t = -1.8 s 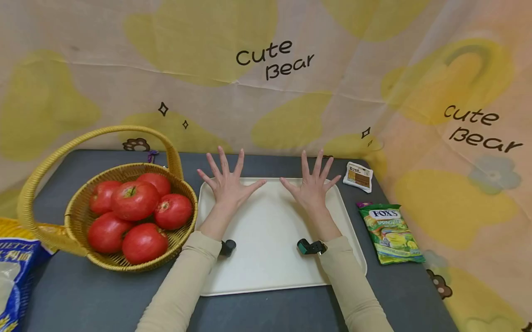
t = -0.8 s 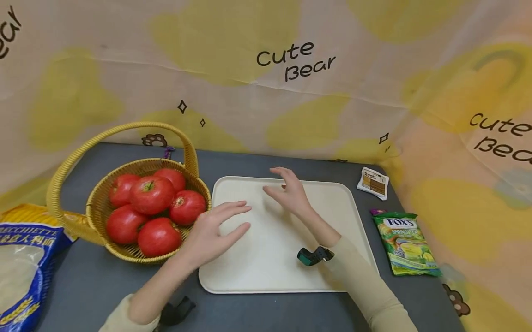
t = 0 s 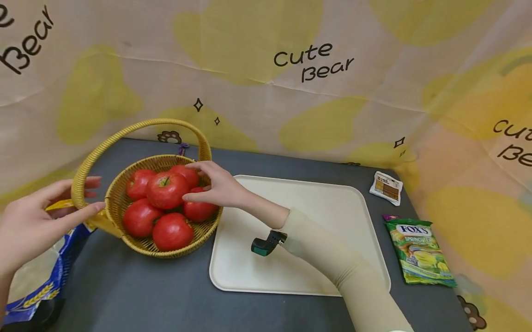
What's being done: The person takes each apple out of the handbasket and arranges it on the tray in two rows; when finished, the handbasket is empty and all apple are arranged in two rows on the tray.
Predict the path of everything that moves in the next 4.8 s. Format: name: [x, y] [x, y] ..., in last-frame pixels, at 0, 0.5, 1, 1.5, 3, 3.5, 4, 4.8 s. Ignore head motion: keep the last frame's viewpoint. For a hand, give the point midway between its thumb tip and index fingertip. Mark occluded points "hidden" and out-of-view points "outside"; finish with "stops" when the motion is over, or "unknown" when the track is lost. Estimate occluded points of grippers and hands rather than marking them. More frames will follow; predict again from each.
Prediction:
red apple: [167, 190] [168, 189] [174, 188] [227, 177] [251, 189] stops
red apple: [199, 207] [199, 207] [199, 207] [199, 207] [199, 207] [197, 204] [197, 203] [280, 195]
left hand: [97, 193] [111, 209] [113, 212] [118, 213] [122, 216] stops
right hand: [182, 183] [162, 188] [169, 186] [223, 176] [203, 193] [193, 204] [193, 203] [273, 194]

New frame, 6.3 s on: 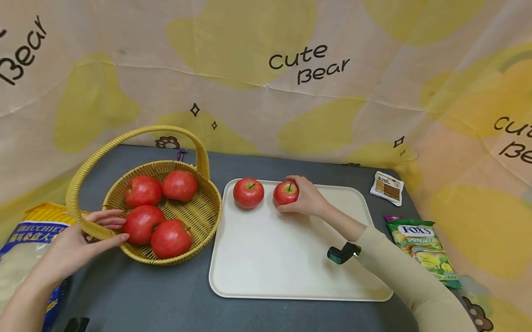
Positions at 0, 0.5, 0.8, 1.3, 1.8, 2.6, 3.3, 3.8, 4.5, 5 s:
red apple: [171, 239] [171, 239] [171, 239] [171, 239] [171, 239] [174, 235] [240, 211] [320, 205] [335, 200] [330, 201]
right hand: [280, 193] [285, 193] [284, 187] [245, 185] [180, 214] [168, 235] [234, 209] [314, 203] [330, 199] [325, 198]

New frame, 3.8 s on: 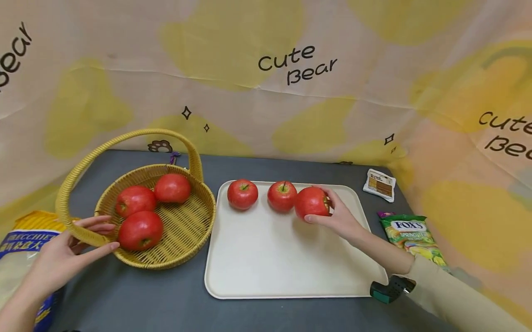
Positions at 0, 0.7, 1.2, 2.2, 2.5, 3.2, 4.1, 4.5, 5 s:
red apple: [313, 204] [328, 199] [323, 199] stops
red apple: [173, 188] [173, 188] [173, 188] [173, 188] [173, 188] [168, 190] [188, 206] [222, 225] [238, 250]
right hand: [307, 202] [323, 198] [319, 197] [221, 202] [181, 197] [159, 189] [182, 201] [219, 217] [234, 244]

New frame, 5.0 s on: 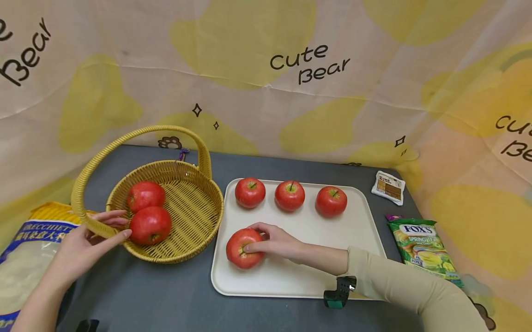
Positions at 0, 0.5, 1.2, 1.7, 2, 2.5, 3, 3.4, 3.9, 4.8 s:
red apple: [150, 225] [150, 225] [150, 225] [150, 225] [150, 225] [149, 225] [168, 217] [208, 207] [275, 224] [297, 252]
right hand: [241, 242] [242, 242] [233, 223] [182, 209] [154, 215] [144, 222] [166, 210] [210, 197] [272, 212] [291, 239]

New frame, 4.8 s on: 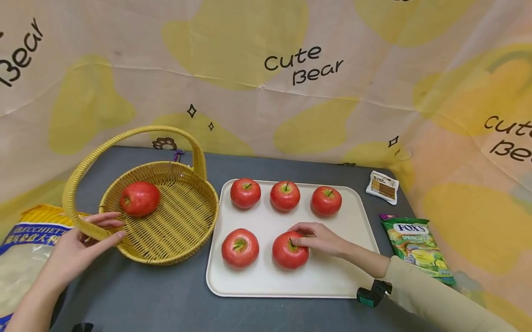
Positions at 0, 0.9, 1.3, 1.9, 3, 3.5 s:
red apple: [291, 250] [276, 255] stops
red apple: [140, 199] [140, 199] [140, 199] [140, 199] [151, 200] [187, 209]
right hand: [286, 239] [245, 211] [203, 203] [141, 193] [144, 200] [177, 209]

